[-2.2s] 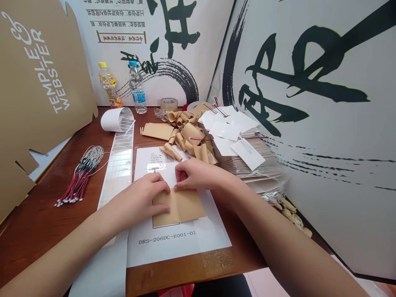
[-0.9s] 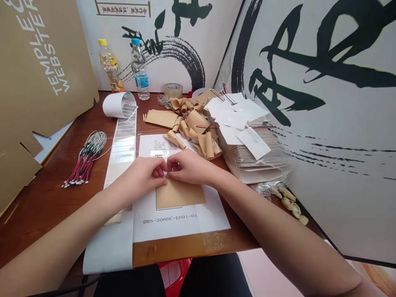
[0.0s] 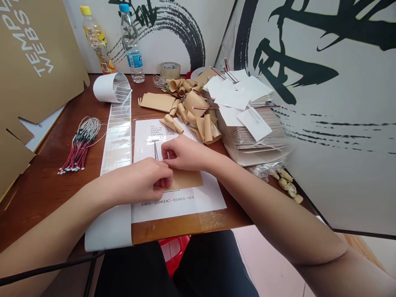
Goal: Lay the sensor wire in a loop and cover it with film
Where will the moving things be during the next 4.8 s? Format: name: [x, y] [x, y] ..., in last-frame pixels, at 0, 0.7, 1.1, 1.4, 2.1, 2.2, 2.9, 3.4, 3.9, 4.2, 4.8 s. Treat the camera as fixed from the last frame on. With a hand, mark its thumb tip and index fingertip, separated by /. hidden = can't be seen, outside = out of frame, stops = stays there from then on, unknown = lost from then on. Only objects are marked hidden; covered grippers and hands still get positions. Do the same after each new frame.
right hand: [169, 162]/[170, 164] [163, 165]/[178, 168] stops

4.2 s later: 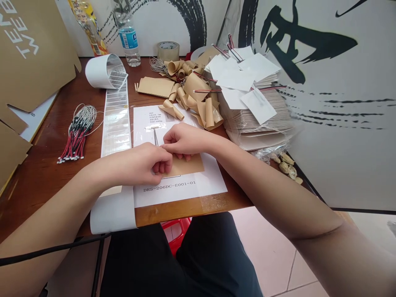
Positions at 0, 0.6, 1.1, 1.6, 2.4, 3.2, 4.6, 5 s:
left hand: [154, 176]/[164, 177] [154, 177]/[165, 180] [153, 176]/[165, 179] [155, 175]/[163, 178] [163, 176]/[164, 177] [166, 176]/[166, 177] stops

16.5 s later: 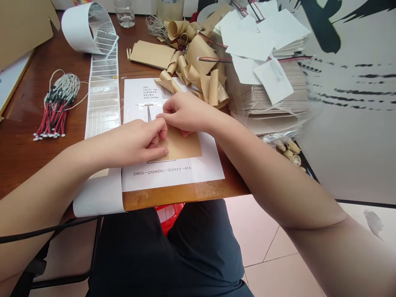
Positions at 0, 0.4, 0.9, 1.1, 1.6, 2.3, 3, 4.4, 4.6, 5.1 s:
left hand: [165, 151]/[160, 145] [162, 151]/[149, 150] [163, 152]/[150, 152] [164, 152]/[152, 152] [166, 157]/[153, 154] [166, 156]/[150, 150] [170, 158]/[150, 151] [150, 160]/[148, 156] [152, 157]/[148, 153] [154, 145]/[149, 141]

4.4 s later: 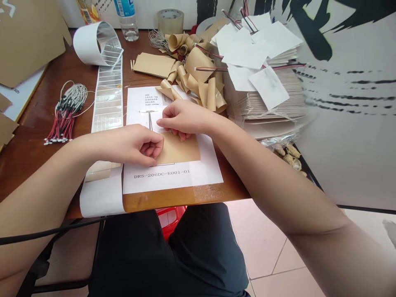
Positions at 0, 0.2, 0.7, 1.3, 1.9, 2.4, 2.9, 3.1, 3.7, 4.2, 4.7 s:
brown paper-backed film sheet: [173, 148] [173, 148] [173, 148] [172, 148] [172, 148] [172, 148] [172, 148] [172, 148] [172, 148] [173, 155] [168, 156]
left hand: [151, 164]/[148, 160] [153, 160]/[148, 157] [154, 150]/[150, 146] [166, 142]/[156, 140] [161, 119]/[157, 111] [137, 94]/[123, 99] [122, 74]/[89, 98] [114, 67]/[96, 100] [131, 104]/[146, 105] [146, 149]/[140, 148] [141, 151]/[134, 153]
right hand: [160, 125]/[171, 128] [160, 124]/[170, 128] [160, 120]/[169, 126] [160, 118]/[168, 123] [158, 112]/[168, 118] [162, 96]/[174, 109] [176, 66]/[176, 83] [176, 59]/[186, 82] [163, 66]/[181, 90] [154, 145]/[157, 143] [152, 163]/[155, 160]

